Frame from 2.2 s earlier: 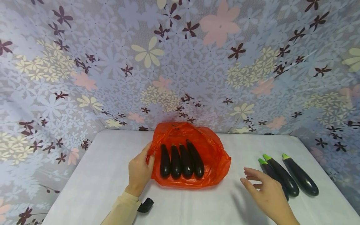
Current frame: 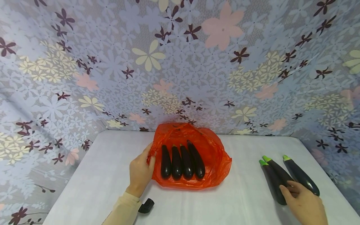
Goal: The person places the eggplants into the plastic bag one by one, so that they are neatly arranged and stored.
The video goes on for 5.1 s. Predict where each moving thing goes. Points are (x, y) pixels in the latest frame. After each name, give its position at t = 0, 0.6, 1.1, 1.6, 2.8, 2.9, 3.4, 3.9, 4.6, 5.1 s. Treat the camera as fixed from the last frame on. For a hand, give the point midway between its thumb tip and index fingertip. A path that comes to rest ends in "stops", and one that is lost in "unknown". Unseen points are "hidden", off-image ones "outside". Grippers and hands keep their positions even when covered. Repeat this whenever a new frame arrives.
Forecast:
dark purple eggplant with green stem: (274, 184) (274, 183) (273, 184) (272, 184) (270, 180) (270, 180) (269, 178) (266, 177) (257, 177) (250, 176)
right hand: (289, 184) (289, 188) (284, 186) (282, 186) (282, 183) (282, 182) (280, 178) (276, 176) (267, 174) (259, 176)

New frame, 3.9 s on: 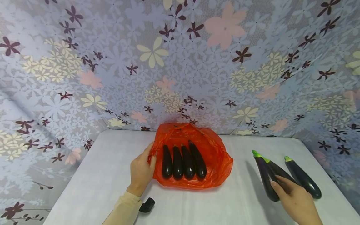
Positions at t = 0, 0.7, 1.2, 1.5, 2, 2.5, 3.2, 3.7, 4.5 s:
dark purple eggplant with green stem: (267, 177) (258, 176) (251, 176) (245, 179) (233, 180) (222, 179) (214, 172) (208, 167) (200, 159)
right hand: (277, 176) (268, 175) (260, 177) (254, 179) (241, 181) (230, 179) (222, 173) (215, 169) (205, 159)

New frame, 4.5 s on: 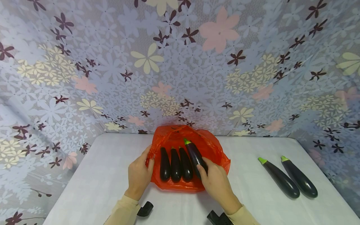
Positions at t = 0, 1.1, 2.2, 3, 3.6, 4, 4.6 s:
dark purple eggplant with green stem: (198, 161) (201, 151) (204, 154) (204, 155) (203, 154) (205, 158) (205, 158)
right hand: (203, 161) (207, 154) (210, 160) (209, 161) (206, 156) (206, 157) (214, 159)

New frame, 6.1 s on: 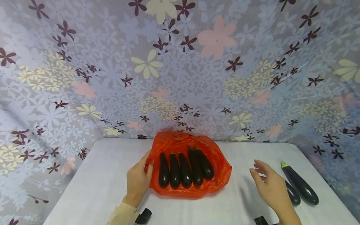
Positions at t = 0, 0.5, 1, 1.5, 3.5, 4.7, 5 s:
dark purple eggplant with green stem: (291, 193) (291, 193) (291, 193) (291, 193) (276, 186) (273, 178) (268, 175)
right hand: (256, 162) (274, 162) (288, 164) (294, 168) (286, 181) (284, 173) (282, 170)

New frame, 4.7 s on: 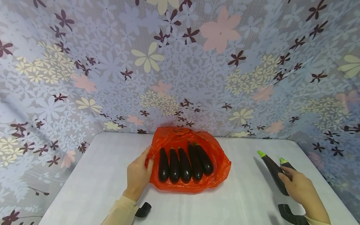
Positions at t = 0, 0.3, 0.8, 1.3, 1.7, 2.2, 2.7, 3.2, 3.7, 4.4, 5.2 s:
dark purple eggplant with green stem: (276, 174) (273, 172) (266, 169) (258, 167) (251, 169) (244, 171) (228, 177) (215, 178) (201, 174) (190, 168) (179, 163)
right hand: (283, 169) (281, 166) (273, 163) (266, 162) (258, 164) (249, 166) (233, 171) (220, 172) (208, 170) (196, 164) (185, 159)

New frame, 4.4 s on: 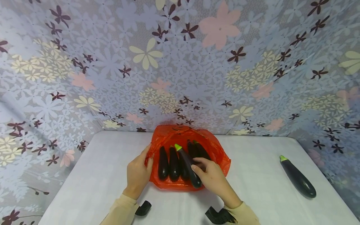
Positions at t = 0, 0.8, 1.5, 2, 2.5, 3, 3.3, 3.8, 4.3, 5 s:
dark purple eggplant with green stem: (190, 166) (178, 161) (174, 158) (172, 158) (170, 158) stops
right hand: (196, 162) (185, 157) (178, 154) (176, 153) (175, 152) (175, 152) (178, 152) (185, 155) (195, 155) (219, 156)

